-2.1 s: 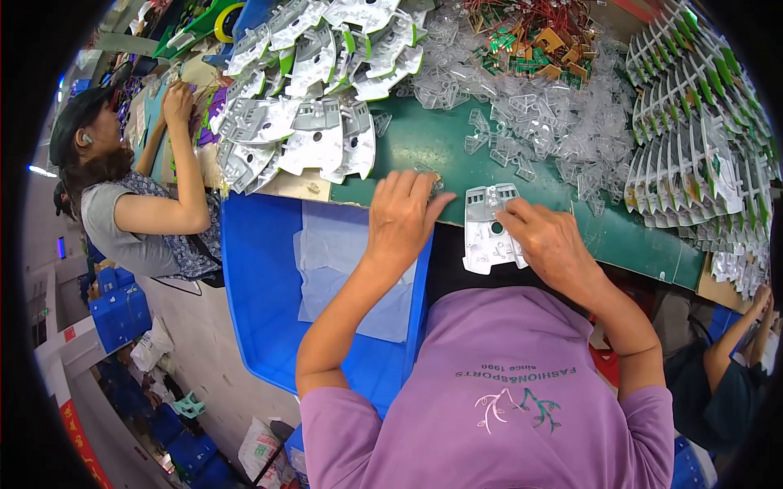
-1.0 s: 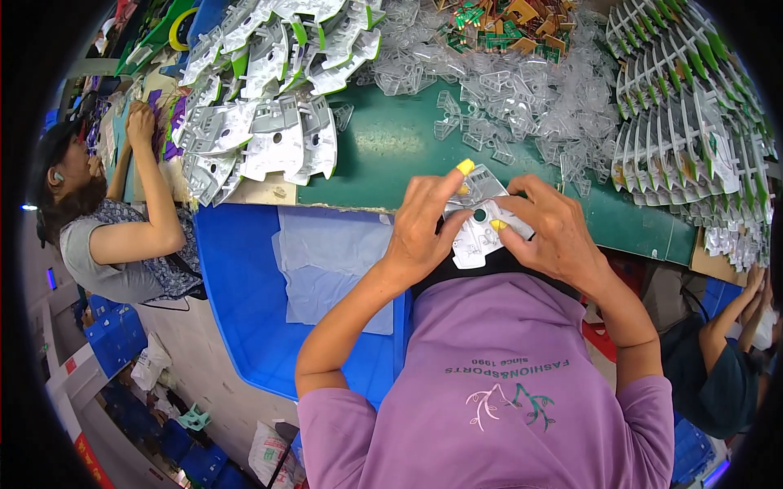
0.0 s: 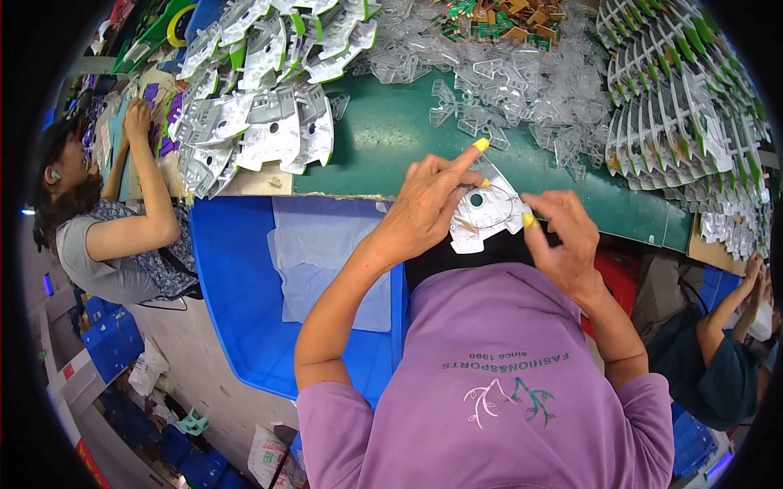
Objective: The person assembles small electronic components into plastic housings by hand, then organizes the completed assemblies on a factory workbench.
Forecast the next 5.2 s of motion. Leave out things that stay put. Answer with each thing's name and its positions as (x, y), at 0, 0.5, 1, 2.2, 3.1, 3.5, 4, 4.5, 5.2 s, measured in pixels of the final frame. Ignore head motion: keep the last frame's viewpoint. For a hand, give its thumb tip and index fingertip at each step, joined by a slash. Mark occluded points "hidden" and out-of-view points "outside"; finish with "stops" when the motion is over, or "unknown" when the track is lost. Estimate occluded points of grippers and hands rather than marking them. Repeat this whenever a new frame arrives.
white and gray plastic housing: (482, 204) (588, 227) (724, 196) hidden hidden hidden hidden hidden hidden
white and gray plastic housing: hidden hidden hidden hidden hidden hidden (217, 14) (214, 29) (477, 179)
small circuit board with wired LED: hidden hidden hidden (567, 7) (580, 235) (558, 194) (507, 167) (518, 151) (544, 174)
clear plastic insert: (482, 170) (590, 195) hidden hidden hidden hidden hidden hidden hidden
left hand: (460, 196)/(482, 146) (493, 194)/(513, 172) (523, 210)/(537, 194) (509, 194)/(513, 178) (537, 163)/(540, 130) (529, 169)/(533, 153) (487, 165)/(491, 146) (258, 37)/(257, 18) (463, 217)/(472, 203)
right hand: (532, 225)/(528, 204) (618, 260)/(627, 248) (730, 214)/(734, 207) (571, 46)/(574, 42) (590, 177)/(592, 167) (556, 179)/(555, 166) (505, 168)/(500, 160) (511, 148)/(513, 143) (545, 183)/(544, 171)

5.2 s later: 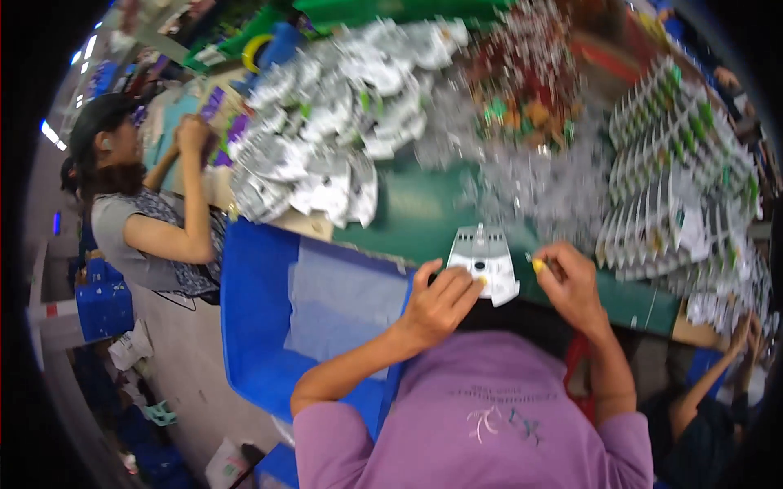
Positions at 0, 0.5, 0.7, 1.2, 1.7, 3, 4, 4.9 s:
white and gray plastic housing: (481, 263) (488, 273) (486, 273) (510, 286) (517, 288) (514, 294) (563, 319) (719, 270)
small circuit board with wired LED: (538, 264) hidden hidden hidden hidden (521, 311) (534, 341) (707, 267)
clear plastic insert: hidden hidden hidden (477, 218) (493, 251) (509, 262) (530, 283) hidden
left hand: (467, 291)/(476, 280) (478, 301)/(481, 282) (482, 243)/(480, 230) (473, 240)/(479, 230) (473, 280)/(485, 268) (493, 287)/(526, 259) (505, 282)/(528, 263) (496, 304)/(516, 283)
right hand: (539, 271)/(539, 261) (502, 286)/(500, 276) (504, 284)/(500, 274) (525, 297)/(517, 282) (527, 295)/(518, 281) (544, 314)/(535, 302) (567, 331)/(576, 320) (725, 277)/(727, 268)

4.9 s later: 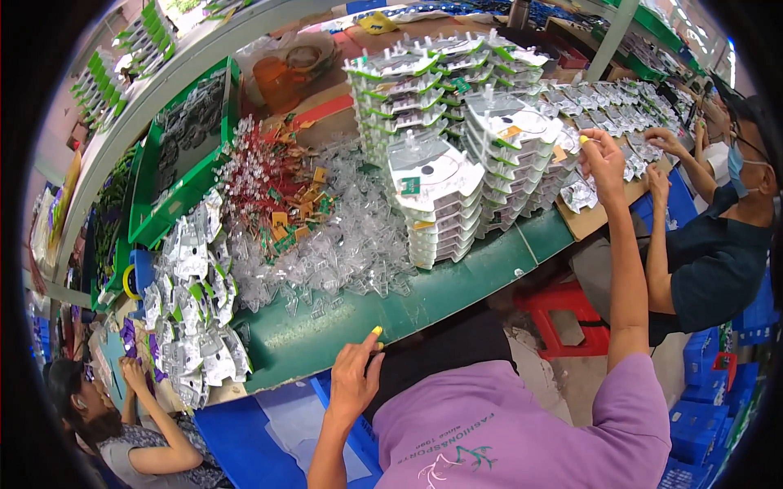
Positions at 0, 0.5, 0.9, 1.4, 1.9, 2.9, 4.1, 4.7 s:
white and gray plastic housing: hidden hidden hidden hidden hidden hidden (323, 352) (342, 351)
small circuit board with wired LED: hidden hidden hidden (295, 232) (289, 251) (315, 312) (351, 308) hidden
left hand: (381, 358)/(377, 334) (386, 340)/(381, 318) (389, 340)/(387, 323) (389, 342)/(387, 330) (333, 338)/(329, 325) (313, 318)/(304, 308) (331, 377)/(327, 368) (323, 340)/(313, 330)
right hand: (583, 143)/(579, 133) (462, 297)/(454, 284) (306, 239)/(301, 233) (300, 237)/(292, 229) (293, 261)/(285, 253) (324, 317)/(312, 312) (359, 310)/(351, 304) (362, 345)/(352, 341)

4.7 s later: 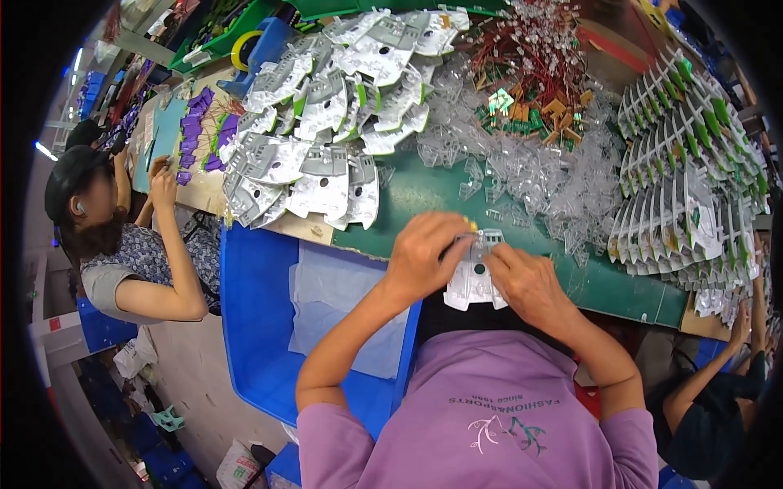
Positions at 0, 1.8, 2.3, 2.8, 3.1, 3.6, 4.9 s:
white and gray plastic housing: (477, 269) (487, 272) (488, 274) (490, 273) (492, 275) (629, 322) (732, 245)
small circuit board with wired LED: hidden hidden (495, 314) (483, 301) (472, 291) hidden hidden
clear plastic insert: hidden (483, 240) (485, 242) (487, 241) (498, 247) (633, 301) hidden
left hand: (469, 247)/(471, 230) (473, 269)/(480, 240) (473, 269)/(500, 235) (468, 263)/(495, 227) (468, 261)/(494, 229) (586, 253)/(606, 215) (533, 228)/(541, 211)
right hand: (501, 277)/(497, 266) (507, 287)/(509, 263) (514, 308)/(502, 292) (503, 307)/(497, 294) (525, 290)/(533, 272) (639, 348)/(645, 342) (745, 283)/(750, 277)

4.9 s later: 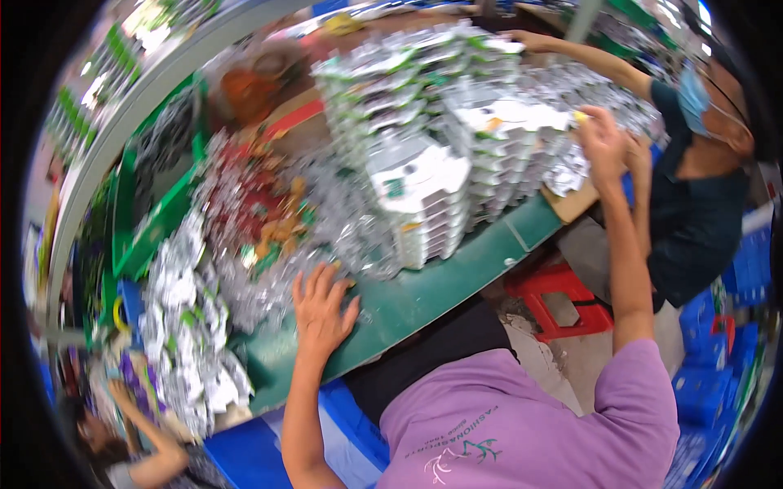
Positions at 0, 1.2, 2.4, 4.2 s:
small circuit board with wired LED: hidden (259, 182) (323, 349) (328, 344)
left hand: (357, 299)/(350, 284) (336, 319)/(323, 317) (271, 364)/(271, 339) (196, 387)/(194, 376)
right hand: (581, 123)/(581, 111) (251, 162)/(242, 168) (342, 346)/(334, 351) (331, 345)/(326, 341)

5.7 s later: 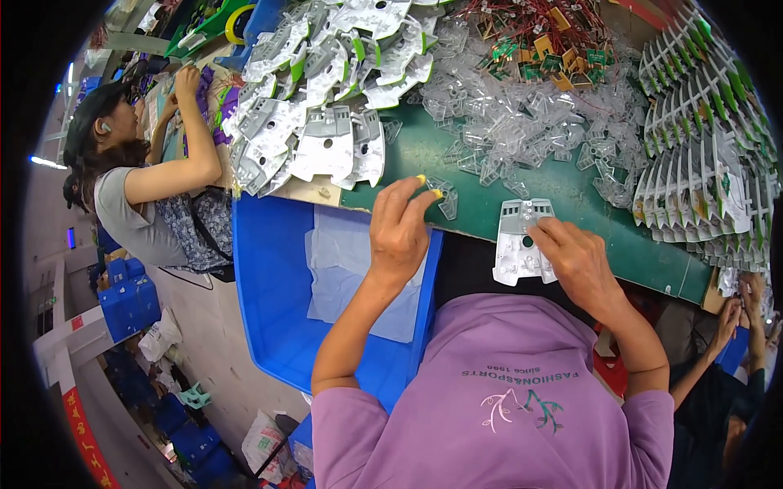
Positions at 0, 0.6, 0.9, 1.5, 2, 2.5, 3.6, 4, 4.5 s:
white and gray plastic housing: (525, 241) (534, 245) (537, 245) (543, 246) (540, 248) (547, 251) hidden hidden (771, 230)
clear plastic insert: (444, 199) (531, 211) (533, 211) (538, 210) (537, 211) (534, 213) hidden hidden hidden
left hand: (425, 203)/(430, 196) (500, 245)/(517, 226) (512, 243)/(525, 226) (516, 241)/(554, 211) (518, 239)/(550, 204) (509, 230)/(538, 204) (533, 243)/(550, 233) stops
right hand: (549, 251)/(538, 233) (551, 246)/(542, 232) (550, 240)/(548, 231) (559, 265)/(559, 243) (543, 279)/(541, 261) (562, 271)/(569, 256) unknown

